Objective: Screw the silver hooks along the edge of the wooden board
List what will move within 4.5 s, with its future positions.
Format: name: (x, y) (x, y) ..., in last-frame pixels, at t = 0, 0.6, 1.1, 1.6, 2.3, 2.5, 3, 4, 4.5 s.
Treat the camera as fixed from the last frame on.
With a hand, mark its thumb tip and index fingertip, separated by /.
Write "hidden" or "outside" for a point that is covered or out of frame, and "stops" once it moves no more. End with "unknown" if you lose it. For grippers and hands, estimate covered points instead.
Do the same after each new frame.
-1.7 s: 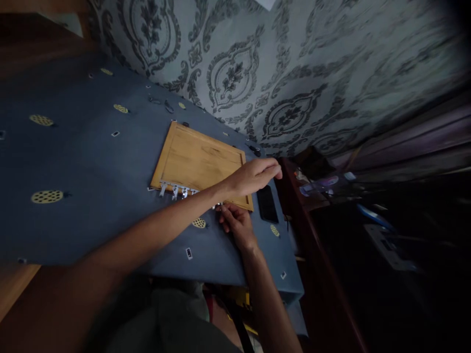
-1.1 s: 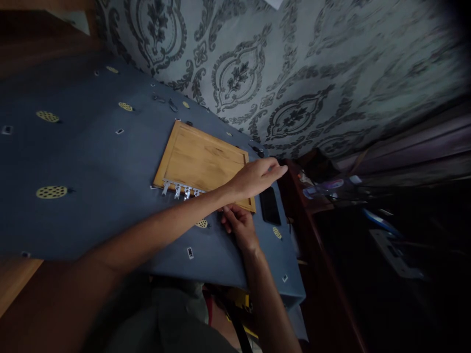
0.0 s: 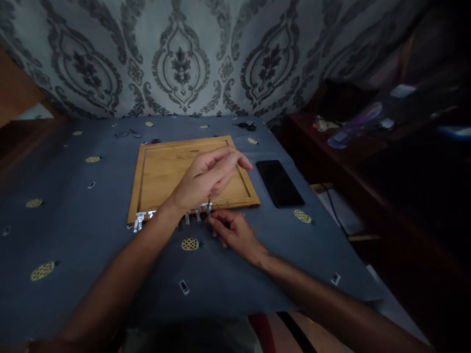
yellow-handled screwdriver: (210, 197) (247, 195) (243, 200) (221, 202) (198, 205) (197, 206) (194, 208) stops
left hand: (243, 153)/(248, 171) (267, 158)/(259, 169) (262, 162)/(261, 177) (255, 153)/(252, 163) (239, 154)/(234, 169) (236, 156)/(231, 168) (230, 148)/(229, 169) (229, 139)/(228, 172) (226, 148)/(223, 165)

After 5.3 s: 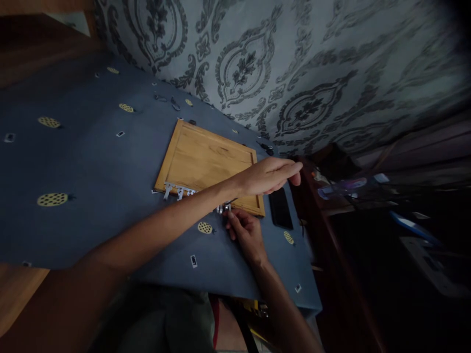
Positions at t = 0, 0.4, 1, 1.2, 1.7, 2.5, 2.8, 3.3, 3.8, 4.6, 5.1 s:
yellow-handled screwdriver: (237, 198) (238, 197) (240, 197) (240, 196) (239, 196) (239, 196) (239, 196) (243, 194) (249, 190) (264, 189) (266, 190)
left hand: (303, 163)/(294, 185) (311, 171)/(296, 187) (306, 172)/(294, 188) (306, 172)/(293, 184) (322, 164)/(297, 191) (312, 164)/(291, 183) (314, 161)/(294, 186) (314, 147)/(298, 176) (307, 140)/(290, 168) (313, 144)/(293, 173) (315, 153)/(294, 176)

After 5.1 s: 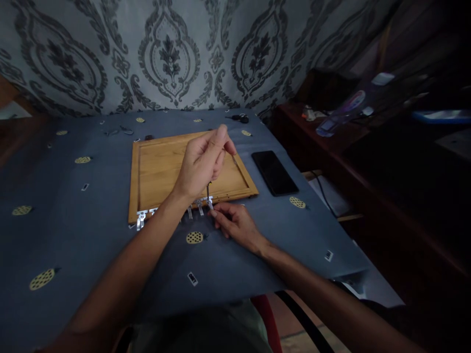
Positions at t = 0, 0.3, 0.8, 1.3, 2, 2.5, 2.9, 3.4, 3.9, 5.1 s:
yellow-handled screwdriver: (208, 184) (208, 182) (212, 181) (213, 183) (212, 197) (210, 182) (211, 185) hidden hidden hidden
left hand: (229, 122)/(232, 154) (230, 124)/(233, 153) (234, 152)/(239, 143) (242, 149)/(240, 150) (245, 134)/(239, 150) (236, 118)/(235, 136) (239, 119)/(234, 140) (231, 130)/(234, 145) (220, 131)/(222, 146) (225, 138)/(229, 150)

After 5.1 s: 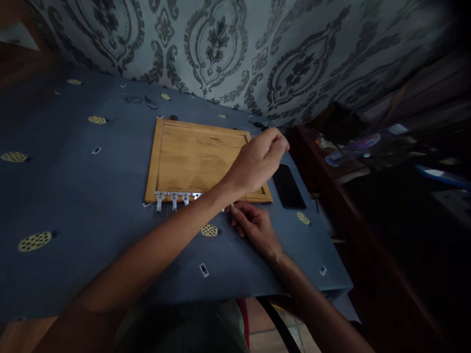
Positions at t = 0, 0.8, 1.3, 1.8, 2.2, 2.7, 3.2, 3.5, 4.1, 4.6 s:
yellow-handled screwdriver: hidden hidden hidden hidden (255, 181) (285, 184) (312, 189) (302, 190) (316, 194) (318, 194)
left hand: (283, 139)/(285, 152) (298, 148)/(282, 155) (315, 135)/(287, 162) (332, 127)/(301, 167) (300, 139)/(297, 156) (314, 136)/(303, 152) (340, 148)/(317, 163) (324, 151)/(307, 162) (348, 150)/(316, 163) (346, 159)/(318, 169)
right hand: (229, 206)/(229, 216) (229, 207)/(229, 216) (229, 207)/(232, 220) (229, 207)/(229, 217) (233, 207)/(231, 217) (235, 209)/(235, 221) (235, 210)/(241, 223) (236, 209)/(239, 222) (235, 209)/(234, 219) (236, 209)/(239, 222)

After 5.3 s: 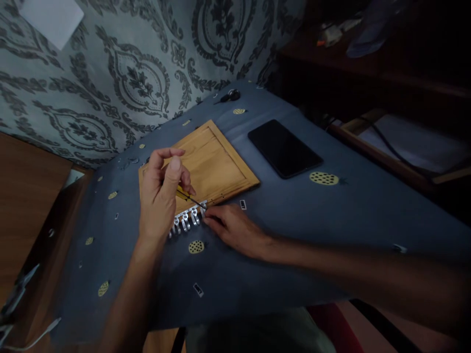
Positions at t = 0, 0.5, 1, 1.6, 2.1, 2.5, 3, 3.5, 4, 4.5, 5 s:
yellow-handled screwdriver: (183, 193) (190, 198) (193, 198) (180, 199) (184, 199) (184, 199) (186, 199) (189, 198) (180, 196) (184, 194) (187, 194)
left hand: (180, 154)/(185, 157) (179, 150)/(192, 163) (180, 154)/(189, 168) (153, 155)/(166, 168) (162, 154)/(172, 167) (165, 155)/(176, 166) (171, 156)/(181, 168) (185, 159)/(193, 162) (164, 151)/(178, 164) (180, 147)/(189, 165) (186, 150)/(192, 166)

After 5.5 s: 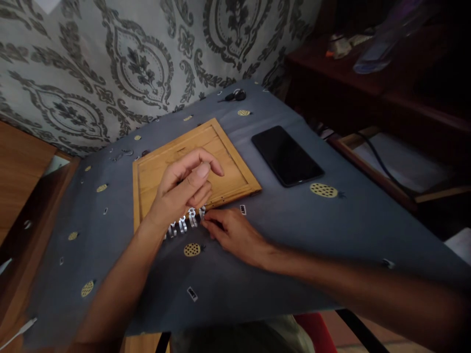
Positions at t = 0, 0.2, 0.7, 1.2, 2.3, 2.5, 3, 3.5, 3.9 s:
left hand: (212, 162)/(218, 177) (214, 164)/(220, 179) (178, 153)/(186, 168) (167, 154)/(174, 167) (182, 156)/(187, 168) (187, 155)/(192, 168) (197, 163)/(200, 165) (191, 150)/(203, 171) (205, 158)/(206, 172)

